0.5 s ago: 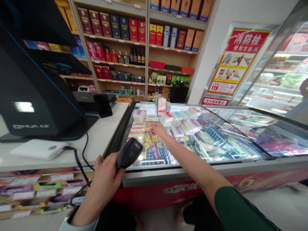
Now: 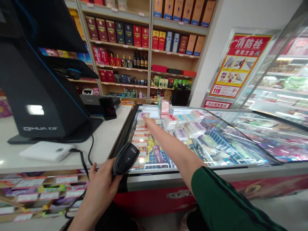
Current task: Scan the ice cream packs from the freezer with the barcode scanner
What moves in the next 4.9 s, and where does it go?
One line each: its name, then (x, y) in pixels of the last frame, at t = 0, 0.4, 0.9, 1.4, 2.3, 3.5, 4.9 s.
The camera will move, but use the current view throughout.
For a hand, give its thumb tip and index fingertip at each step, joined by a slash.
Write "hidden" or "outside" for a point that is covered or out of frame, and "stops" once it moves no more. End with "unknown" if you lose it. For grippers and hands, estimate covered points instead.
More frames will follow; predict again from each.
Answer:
black barcode scanner: (126, 158) (129, 159) (150, 156) (163, 157) (160, 157) (155, 158) (118, 163)
purple-label pack: (143, 116) (152, 124) (167, 136) (170, 142) (179, 138) (183, 133) (182, 132)
left hand: (118, 171)/(121, 161) (121, 170)/(123, 162) (143, 167)/(144, 157) (156, 166)/(157, 158) (154, 167)/(155, 157) (149, 168)/(150, 157) (111, 175)/(112, 168)

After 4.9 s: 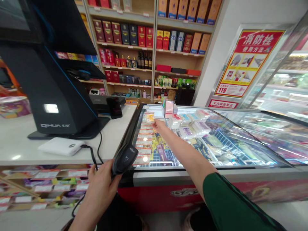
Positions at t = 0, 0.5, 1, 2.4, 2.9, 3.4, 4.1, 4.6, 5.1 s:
black barcode scanner: (125, 159) (156, 155) (165, 157) (162, 157) (149, 156) (128, 159) (132, 158) (161, 158) (163, 158)
yellow-label pack: hidden (171, 138) (175, 143) (188, 131) stops
blue-label pack: hidden (150, 118) (150, 118) (150, 118) (150, 118) (148, 117) (156, 123) (172, 143) (173, 144)
left hand: (119, 170)/(119, 163) (147, 166)/(150, 157) (158, 167)/(160, 160) (154, 166)/(156, 158) (141, 167)/(143, 158) (120, 171)/(122, 162) (125, 170)/(126, 161) (153, 167)/(154, 160) (156, 167)/(157, 159)

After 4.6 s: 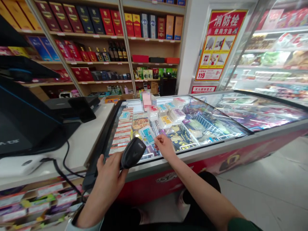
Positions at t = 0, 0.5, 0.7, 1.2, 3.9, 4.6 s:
black barcode scanner: (133, 153) (136, 153) (134, 153) (133, 153) (95, 165) (125, 154)
blue-label pack: (148, 135) (148, 136) (153, 132) (166, 120) stops
blue-label pack: (125, 116) (125, 116) (125, 116) (125, 116) (127, 114) (140, 129)
left hand: (123, 165)/(126, 157) (128, 164)/(130, 155) (127, 163)/(128, 155) (125, 164)/(127, 155) (84, 182)/(89, 169) (115, 169)/(120, 157)
right hand: (154, 139)/(155, 140) (155, 140)/(156, 141) (160, 135)/(161, 138) (173, 121)/(174, 125) (127, 114)/(129, 114) (147, 131)/(148, 131)

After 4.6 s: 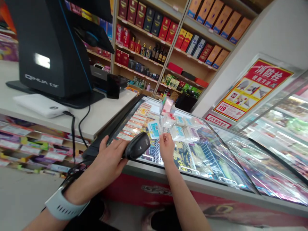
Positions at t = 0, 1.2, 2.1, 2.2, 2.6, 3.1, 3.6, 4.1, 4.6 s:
black barcode scanner: (137, 146) (139, 147) (121, 142) (115, 142) (88, 141) (98, 142) (139, 150) (145, 150) (145, 149)
blue-label pack: (154, 129) (181, 134) (180, 131) stops
yellow-label pack: (143, 111) (143, 111) (143, 111) (143, 111) (141, 111) (143, 114) (161, 137) (163, 138) (165, 138)
left hand: (123, 155)/(131, 147) (128, 155)/(134, 147) (108, 152)/(115, 142) (101, 152)/(108, 142) (72, 154)/(80, 143) (81, 155)/(89, 144) (126, 160)/(132, 151) (135, 160)/(139, 150) (136, 160)/(139, 150)
right hand: (161, 135)/(161, 136) (188, 137)/(187, 141) (158, 124)/(158, 130) (149, 118)/(152, 124) (135, 111)/(146, 112) (141, 120)/(149, 116) (158, 146)/(168, 139) (160, 147)/(170, 141) (161, 147)/(171, 141)

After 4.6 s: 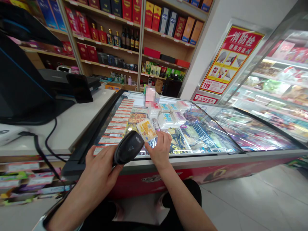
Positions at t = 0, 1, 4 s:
black barcode scanner: (128, 148) (125, 145) (186, 141)
yellow-label pack: (146, 130) (168, 116) (168, 116)
left hand: (119, 161)/(122, 150) (118, 158)/(120, 151) (155, 106)/(151, 111)
right hand: (146, 140)/(155, 131) (158, 132)/(158, 134) (187, 138)/(180, 137)

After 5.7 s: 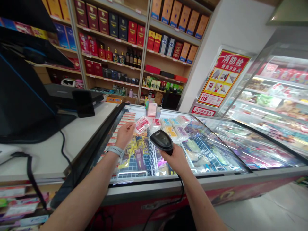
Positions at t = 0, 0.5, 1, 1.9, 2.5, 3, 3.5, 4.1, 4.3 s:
black barcode scanner: (162, 142) (161, 142) (160, 142) (165, 148) (172, 150) (179, 151) (174, 151) (164, 149) (163, 150)
red-label pack: (142, 124) (141, 125) (142, 125) (124, 126) (131, 122) (125, 124) stops
red-label pack: (156, 123) (156, 123) (156, 123) (156, 123) (156, 123) (156, 122) (151, 125) (144, 129) (143, 129)
left hand: (136, 126)/(137, 126) (135, 126)/(137, 126) (135, 126)/(136, 127) (125, 131)/(120, 128) (136, 127)/(131, 124) (156, 124)/(152, 127) unknown
right hand: (161, 151)/(162, 150) (161, 151)/(162, 150) (160, 151)/(161, 147) (164, 156)/(164, 154) (171, 158)/(171, 157) (177, 159)/(178, 160) (174, 160)/(174, 159) (165, 159)/(165, 156) (165, 159)/(165, 155)

